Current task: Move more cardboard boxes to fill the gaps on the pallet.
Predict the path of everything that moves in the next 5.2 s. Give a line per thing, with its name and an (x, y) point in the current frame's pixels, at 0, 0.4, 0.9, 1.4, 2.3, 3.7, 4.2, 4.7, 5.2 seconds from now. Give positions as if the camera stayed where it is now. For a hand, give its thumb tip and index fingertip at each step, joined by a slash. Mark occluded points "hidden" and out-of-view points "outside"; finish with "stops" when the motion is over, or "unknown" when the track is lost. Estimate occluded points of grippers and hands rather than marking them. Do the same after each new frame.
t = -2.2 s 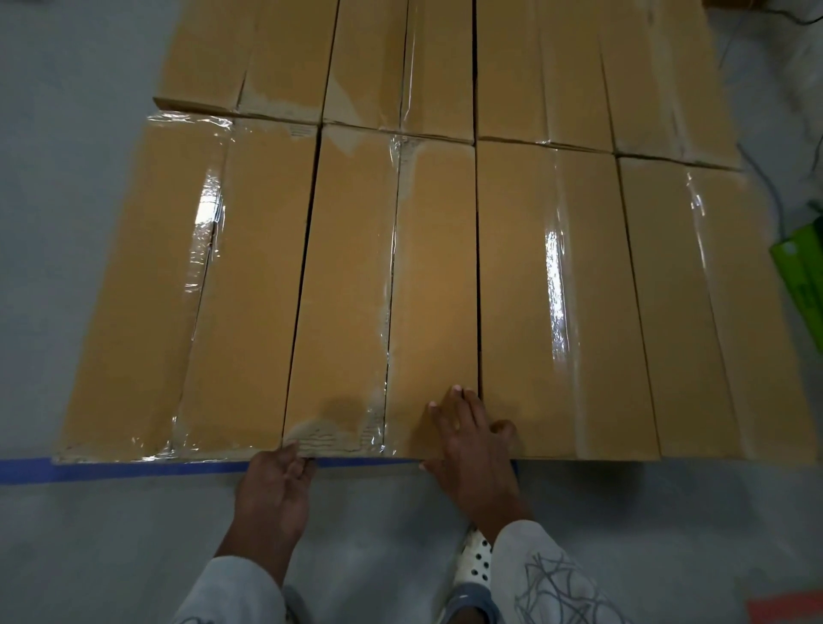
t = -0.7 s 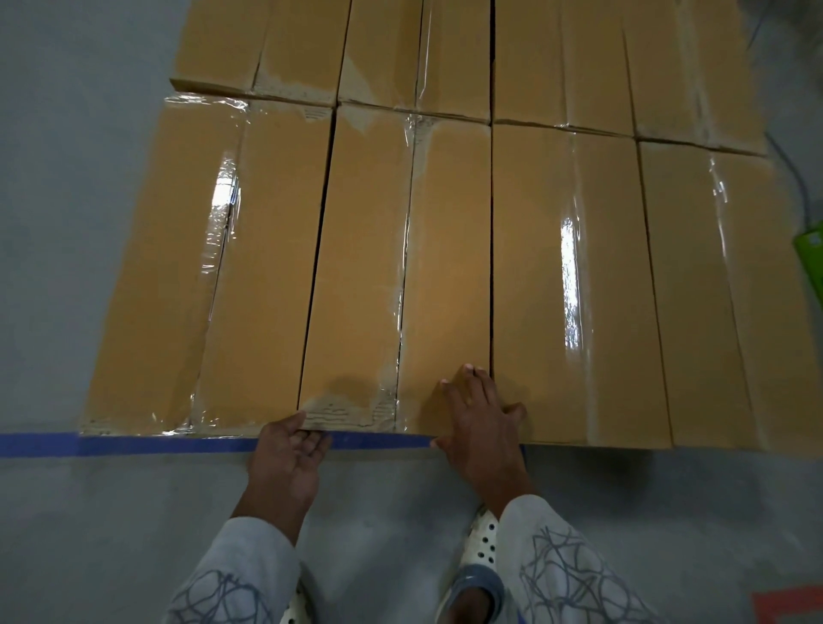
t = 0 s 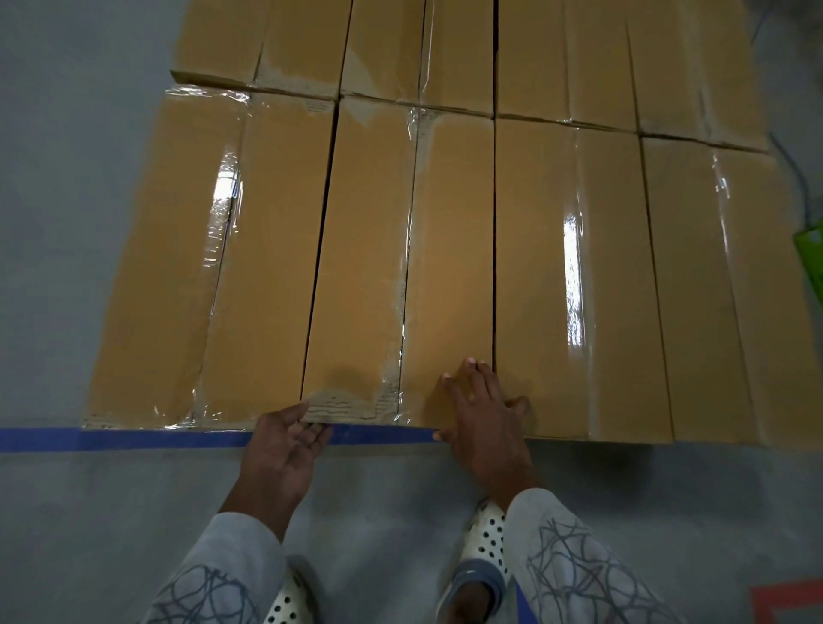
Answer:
taped brown cardboard box: (221, 255) (221, 255) (197, 253) (200, 247) (206, 246) (226, 201) stops
left hand: (312, 411)/(319, 401) (264, 442)/(276, 439) (132, 419)/(129, 418) (125, 412)/(122, 408) (127, 409)/(114, 410) (231, 120)/(269, 97) (240, 86)/(278, 69) (228, 82)/(271, 68) (213, 84)/(255, 71)
right hand: (437, 426)/(448, 367) (369, 458)/(398, 396) (265, 447)/(264, 389) (271, 458)/(276, 396) (274, 435)/(276, 382) (232, 121)/(286, 133) (246, 101)/(289, 107) (241, 104)/(275, 128) (197, 100)/(185, 96)

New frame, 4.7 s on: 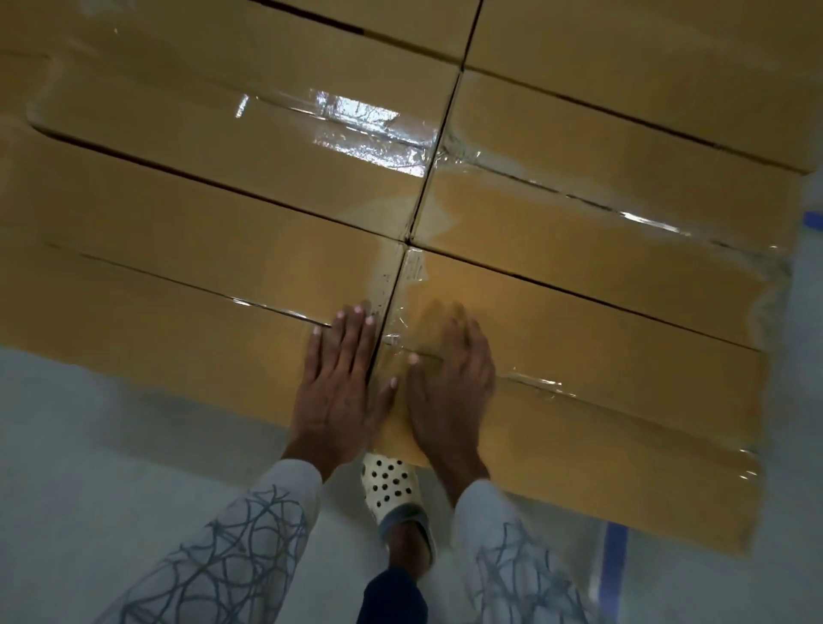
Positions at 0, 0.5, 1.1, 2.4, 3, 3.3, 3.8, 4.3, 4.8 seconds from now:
taped brown cardboard box: (572, 396) (572, 396) (572, 396) (577, 398) (577, 402) (574, 400) (570, 399) (566, 398) (579, 420)
left hand: (390, 371)/(365, 316) (386, 390)/(366, 337) (412, 393)/(390, 339) (464, 350)/(409, 310) (461, 372)/(409, 313) (457, 374)/(406, 316) (453, 374)/(405, 317) (454, 374)/(405, 316) (480, 449)/(429, 375)
right hand: (418, 359)/(453, 324) (388, 416)/(369, 433) (648, 383)/(704, 382) (656, 393)/(744, 377) (651, 400)/(739, 383) (651, 399)/(739, 382) (648, 396)/(736, 380) (648, 396)/(736, 382) (606, 450)/(671, 423)

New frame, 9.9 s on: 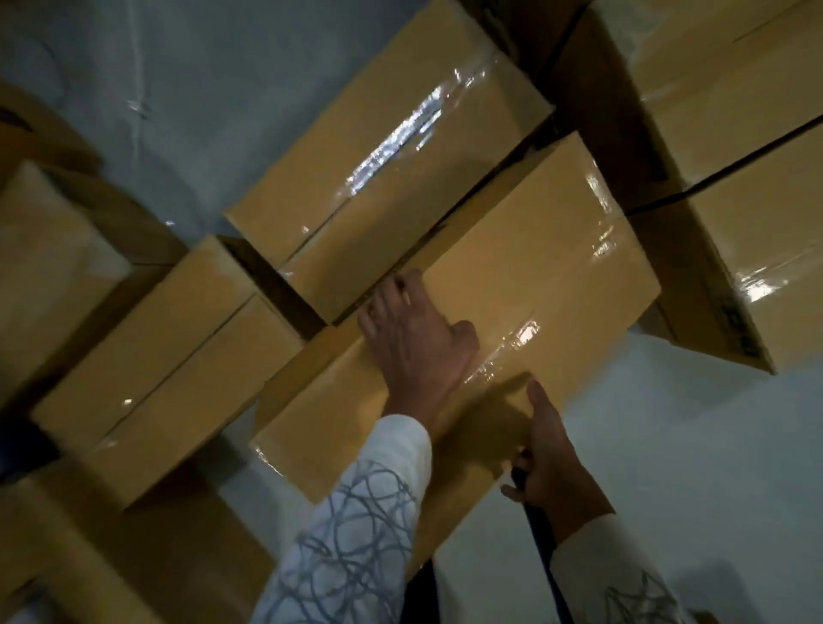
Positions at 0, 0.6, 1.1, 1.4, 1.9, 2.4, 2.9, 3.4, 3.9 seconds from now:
taped brown cardboard box: (469, 354) hidden hidden hidden hidden hidden outside outside outside

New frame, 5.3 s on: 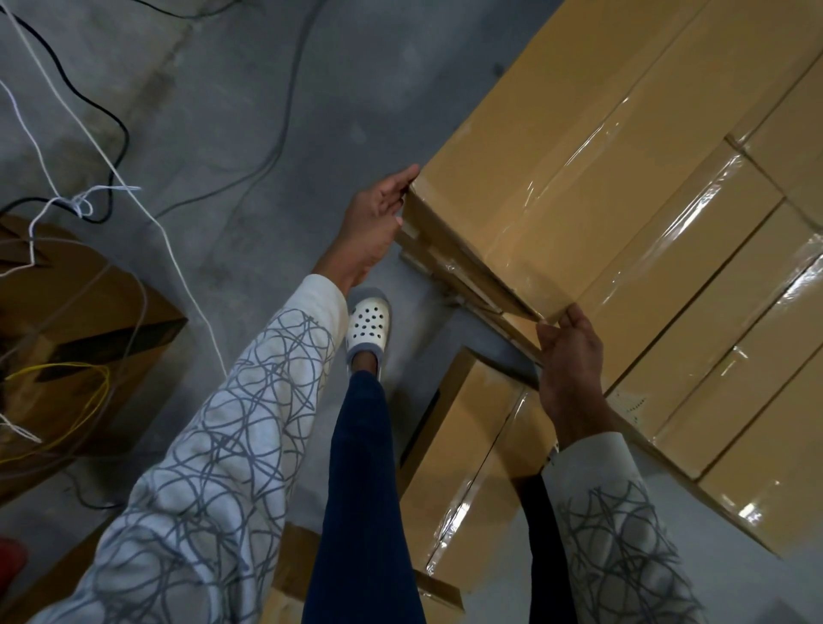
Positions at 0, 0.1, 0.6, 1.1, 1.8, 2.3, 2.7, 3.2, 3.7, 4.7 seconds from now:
taped brown cardboard box: (598, 129) (596, 131) (588, 140) (587, 141) (585, 142) (590, 135) (565, 125) stops
left hand: (397, 234)/(410, 180) (397, 234)/(410, 182) (393, 255)/(407, 196) (394, 256)/(409, 197) (392, 259)/(408, 197) (408, 260)/(407, 192) (633, 448)/(617, 363) outside outside outside
right hand: (539, 332)/(561, 306) (537, 333)/(559, 304) (534, 335)/(556, 301) (531, 325)/(558, 300) (535, 336)/(553, 304) (525, 321)/(566, 310) (693, 435)/(709, 385) outside outside outside

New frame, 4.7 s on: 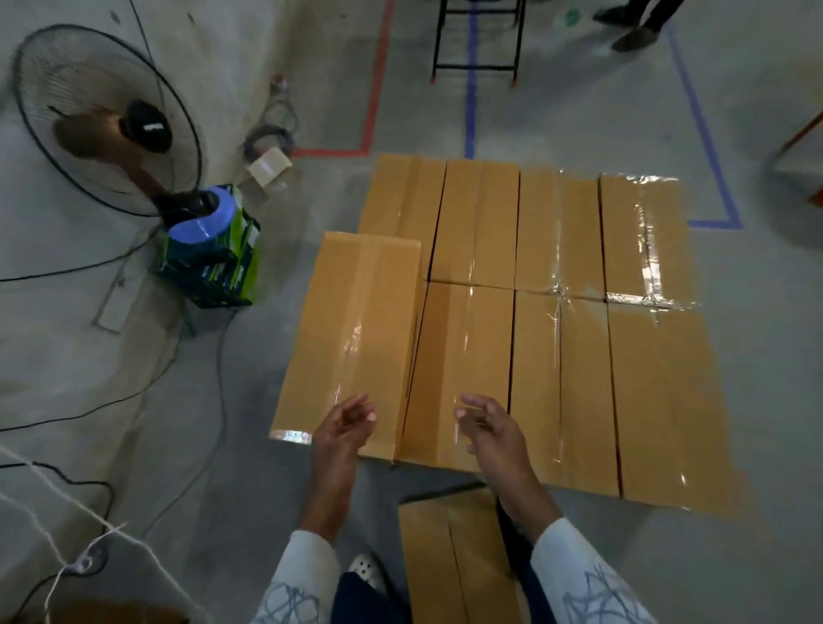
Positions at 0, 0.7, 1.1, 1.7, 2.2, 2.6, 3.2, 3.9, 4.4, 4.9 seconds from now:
taped brown cardboard box: (351, 341) (351, 341) (351, 333) (355, 340) (353, 343) (313, 372) stops
taped brown cardboard box: (460, 560) (460, 560) (460, 560) (460, 560) (460, 560) (460, 560) (460, 560) (460, 560) (464, 620) outside
left hand: (374, 420)/(368, 397) (324, 300)/(297, 309) (336, 310)/(306, 312) (342, 312)/(304, 306) (343, 313)/(304, 307) (416, 367)/(387, 338) (487, 531)/(453, 501) (429, 622)/(396, 603) outside outside
right hand: (459, 409)/(458, 395) (393, 323)/(416, 306) (387, 328)/(401, 310) (385, 331)/(393, 314) (389, 331)/(395, 314) (434, 380)/(445, 357) (520, 492)/(530, 469) (492, 607)/(515, 590) (487, 623)/(515, 605) outside

